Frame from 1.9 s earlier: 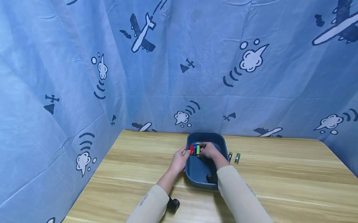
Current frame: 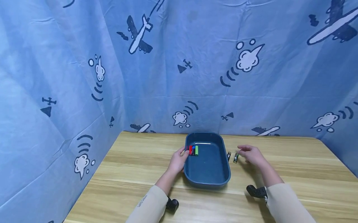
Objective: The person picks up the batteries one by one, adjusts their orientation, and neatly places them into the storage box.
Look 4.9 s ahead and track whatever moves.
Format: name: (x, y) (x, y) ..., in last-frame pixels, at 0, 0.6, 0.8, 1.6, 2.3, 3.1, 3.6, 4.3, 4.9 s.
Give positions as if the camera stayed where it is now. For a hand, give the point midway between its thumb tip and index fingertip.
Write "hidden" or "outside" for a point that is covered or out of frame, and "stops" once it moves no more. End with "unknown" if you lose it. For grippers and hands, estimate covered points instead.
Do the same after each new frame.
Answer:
dark green and silver battery: (236, 157) (236, 156) (236, 157) (237, 146) (234, 140) (224, 136) (219, 134) (210, 135) (205, 136)
right hand: (243, 149) (241, 156) (241, 157) (242, 146) (239, 139) (229, 136) (225, 135) (215, 136) (211, 137)

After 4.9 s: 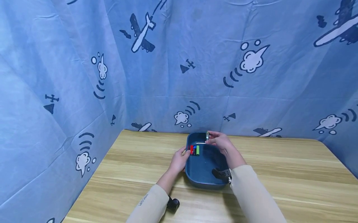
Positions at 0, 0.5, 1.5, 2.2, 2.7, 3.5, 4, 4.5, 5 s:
dark green and silver battery: (207, 136) (206, 140) (201, 148) stops
right hand: (213, 137) (211, 140) (207, 149) (206, 150) (206, 150) (234, 132) (237, 148) (236, 154) (236, 157)

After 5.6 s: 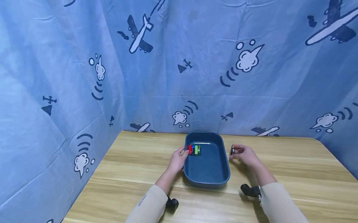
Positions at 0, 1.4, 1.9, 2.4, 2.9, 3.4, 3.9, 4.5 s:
black and orange battery: (232, 151) (228, 138) (223, 136) (219, 135) (215, 135) (211, 135) (209, 136) (205, 137)
right hand: (237, 152) (232, 138) (228, 136) (224, 135) (219, 136) (216, 136) (214, 137) (210, 138)

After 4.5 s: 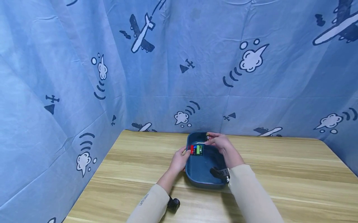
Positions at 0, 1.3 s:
black and orange battery: (208, 138) (204, 149)
right hand: (213, 138) (209, 149)

